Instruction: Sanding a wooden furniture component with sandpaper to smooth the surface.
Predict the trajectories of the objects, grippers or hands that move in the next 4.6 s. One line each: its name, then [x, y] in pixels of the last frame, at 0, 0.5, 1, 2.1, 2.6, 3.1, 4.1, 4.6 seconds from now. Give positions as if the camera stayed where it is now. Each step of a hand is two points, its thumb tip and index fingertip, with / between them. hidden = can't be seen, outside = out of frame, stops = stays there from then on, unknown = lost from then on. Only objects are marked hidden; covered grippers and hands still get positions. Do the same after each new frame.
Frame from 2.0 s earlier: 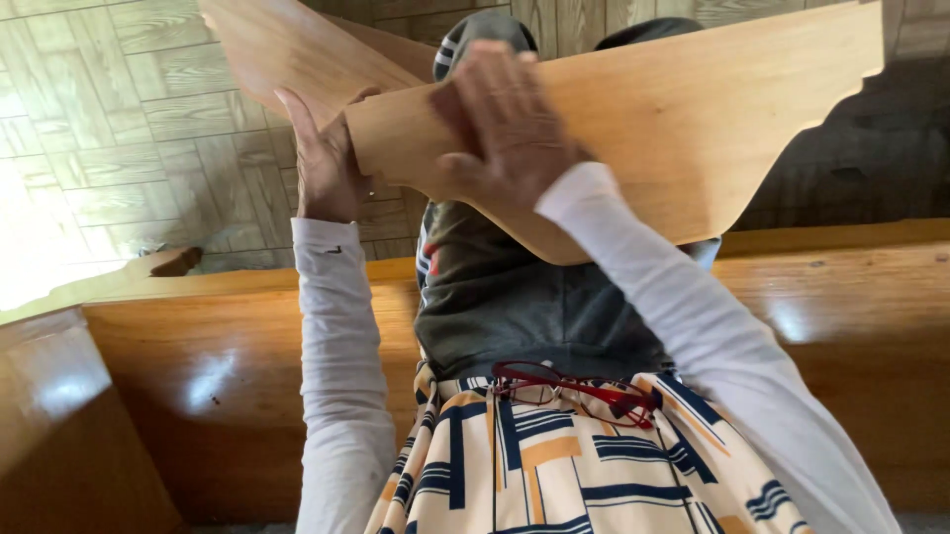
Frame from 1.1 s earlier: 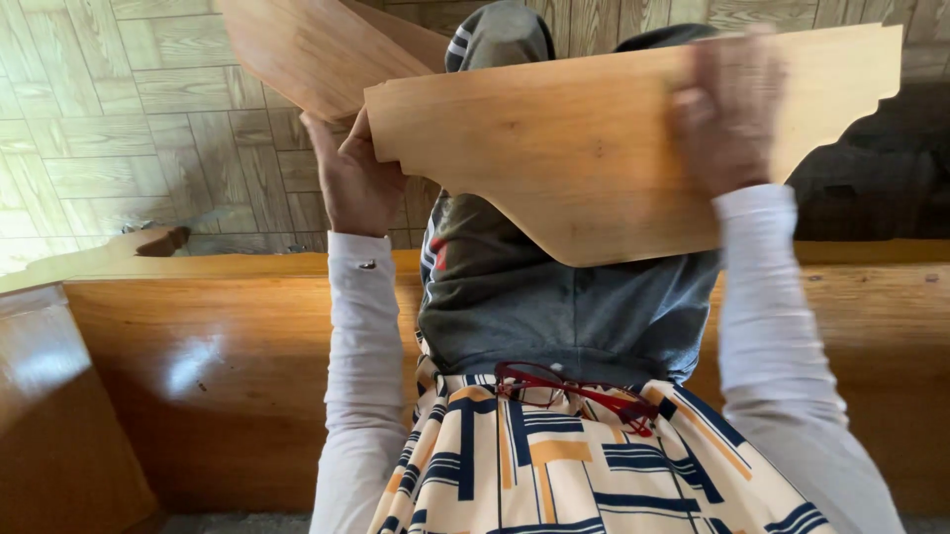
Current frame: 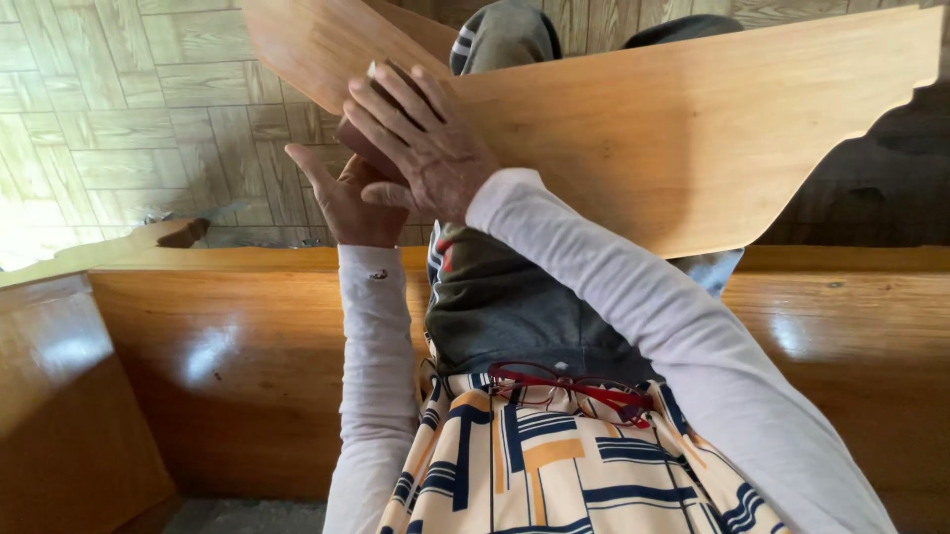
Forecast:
light wooden panel with curved edge: [661, 136] [655, 144] [617, 146] [640, 146] [632, 140] [626, 149] [613, 146] [614, 143]
folded reddish sandpaper: [374, 136] [415, 149] [746, 67] hidden [508, 141] [821, 117] [642, 127] [750, 166]
left hand: [292, 155]/[392, 124] [304, 161]/[390, 117] [433, 119]/[407, 82] [490, 100]/[447, 48] [449, 65]/[452, 72] [463, 61]/[439, 87] [456, 61]/[436, 86] [458, 69]/[438, 91]
right hand: [362, 205]/[352, 108] [401, 226]/[396, 135] [710, 80]/[733, 20] unknown

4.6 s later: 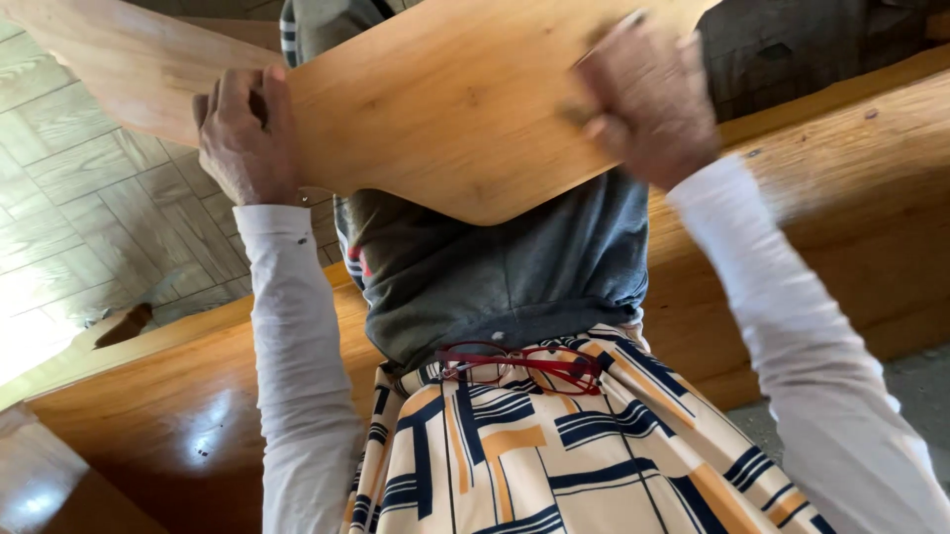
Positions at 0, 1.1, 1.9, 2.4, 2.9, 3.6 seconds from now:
folded reddish sandpaper: [612, 71] [572, 47] [641, 3] [419, 164] outside outside
left hand: [275, 69]/[266, 99] [265, 59]/[255, 95] [258, 68]/[270, 86] [252, 72]/[266, 86] [258, 66]/[261, 94] [263, 69]/[269, 88]
right hand: [564, 118]/[593, 77] [518, 92]/[553, 52] [618, 38]/outside [415, 247]/[393, 166] outside/[667, 0] outside

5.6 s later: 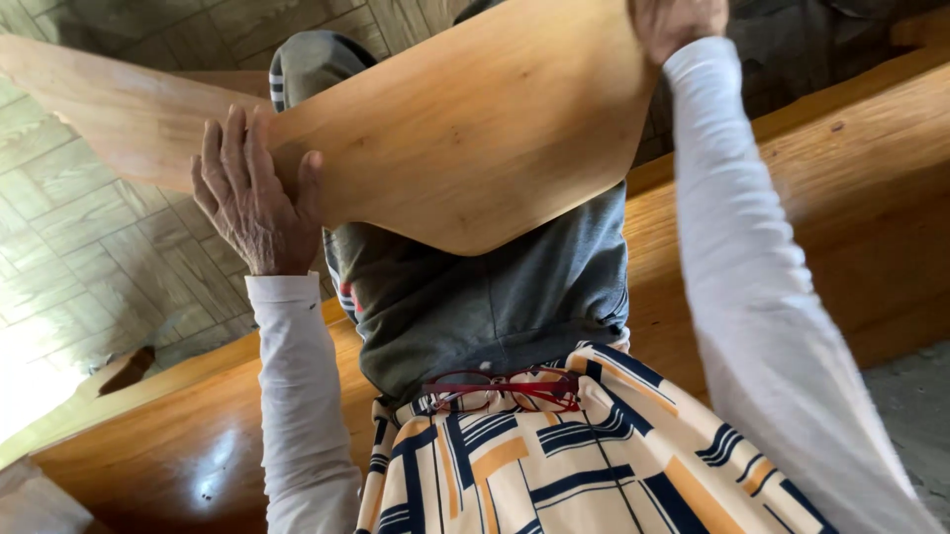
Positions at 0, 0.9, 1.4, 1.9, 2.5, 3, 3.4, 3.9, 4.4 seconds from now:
folded reddish sandpaper: hidden hidden [415, 179] [647, 37] [282, 197] [415, 168] [513, 147] [492, 167] [572, 95]
left hand: [313, 155]/[260, 112] [304, 152]/[269, 116] [281, 158]/[250, 123] [235, 160]/[202, 117] [112, 217]/[123, 146] [428, 237]/[374, 172] [365, 211]/[344, 169] [418, 214]/[428, 193] [450, 252]/[424, 185]

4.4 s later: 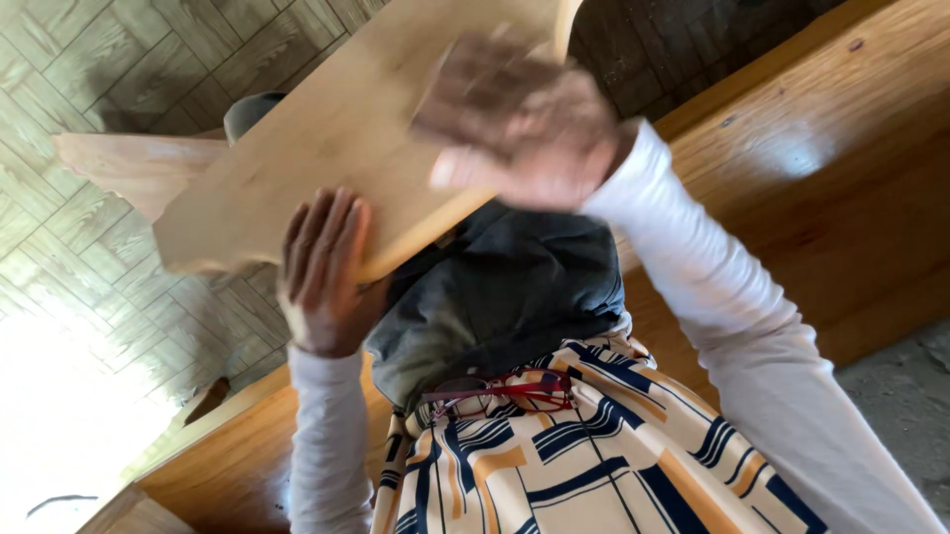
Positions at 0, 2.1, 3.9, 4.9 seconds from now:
light wooden panel with curved edge: [378, 141] [364, 163] [375, 160] [370, 157]
folded reddish sandpaper: [468, 96] [443, 88] hidden [512, 49]
left hand: [397, 267]/[362, 209] [364, 237]/[327, 211] [367, 245]/[326, 215] [375, 239]/[333, 209]
right hand: [446, 181]/[428, 122] [482, 102]/[421, 111] unknown

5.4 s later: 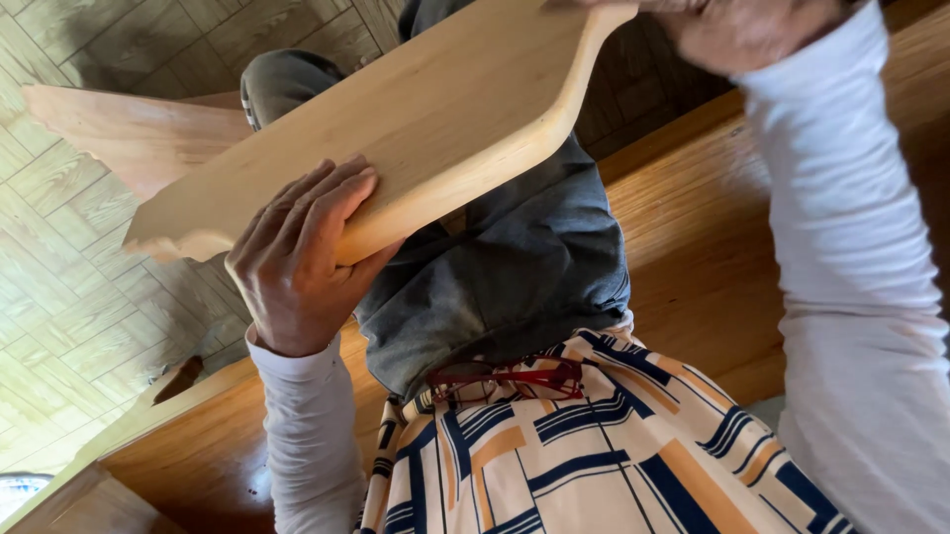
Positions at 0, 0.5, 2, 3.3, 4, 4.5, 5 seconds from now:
light wooden panel with curved edge: [404, 126] [411, 120] [403, 127] [405, 96] [348, 70] [354, 50] [344, 51]
folded reddish sandpaper: [601, 4] hidden [535, 83] hidden [400, 17] [368, 136] [446, 54]
left hand: [403, 212]/[366, 179] [395, 196]/[355, 161] [400, 201]/[371, 168] [376, 156]/[293, 86] [225, 29]/[213, 35] outside/[199, 18] outside/[203, 39]

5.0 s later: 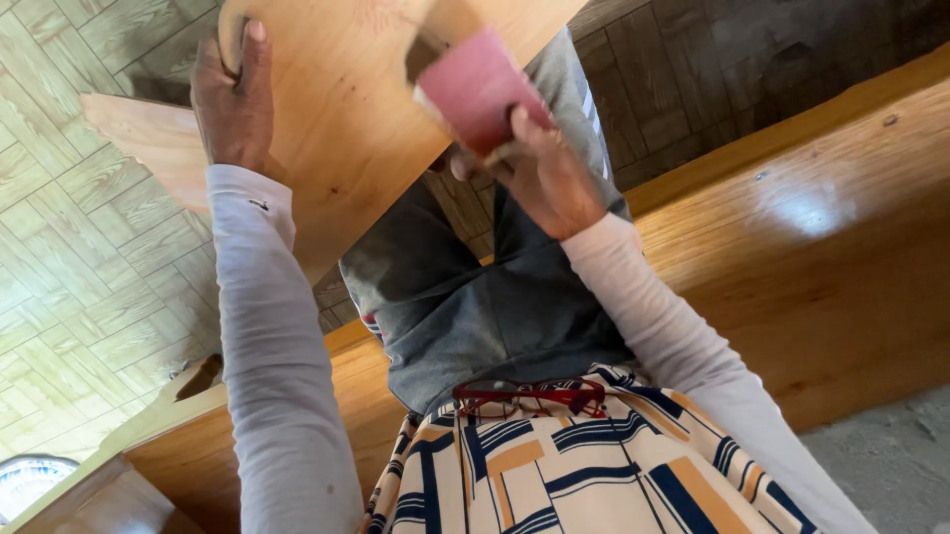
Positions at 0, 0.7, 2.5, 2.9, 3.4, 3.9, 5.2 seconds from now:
light wooden panel with curved edge: [378, 82] [464, 94] [451, 117] [427, 107] [449, 120] stops
folded reddish sandpaper: [478, 95] [530, 100] outside [353, 4] outside [523, 11] [277, 129]
pinkish wooden panel with curved edge: [156, 144] [156, 144] [207, 144] [202, 156] [218, 159] [197, 149] [93, 90]
left hand: [256, 26]/[248, 65] [330, 66]/[311, 84] [345, 207]/[347, 217] [303, 171]/[327, 184] [323, 173]/[349, 186] [311, 177]/[344, 183] [209, 139]/[203, 129]
right hand: [515, 111]/[498, 163] [551, 114]/[599, 44] outside [348, 73]/outside outside [513, 19]/[527, 18] [292, 40]/outside

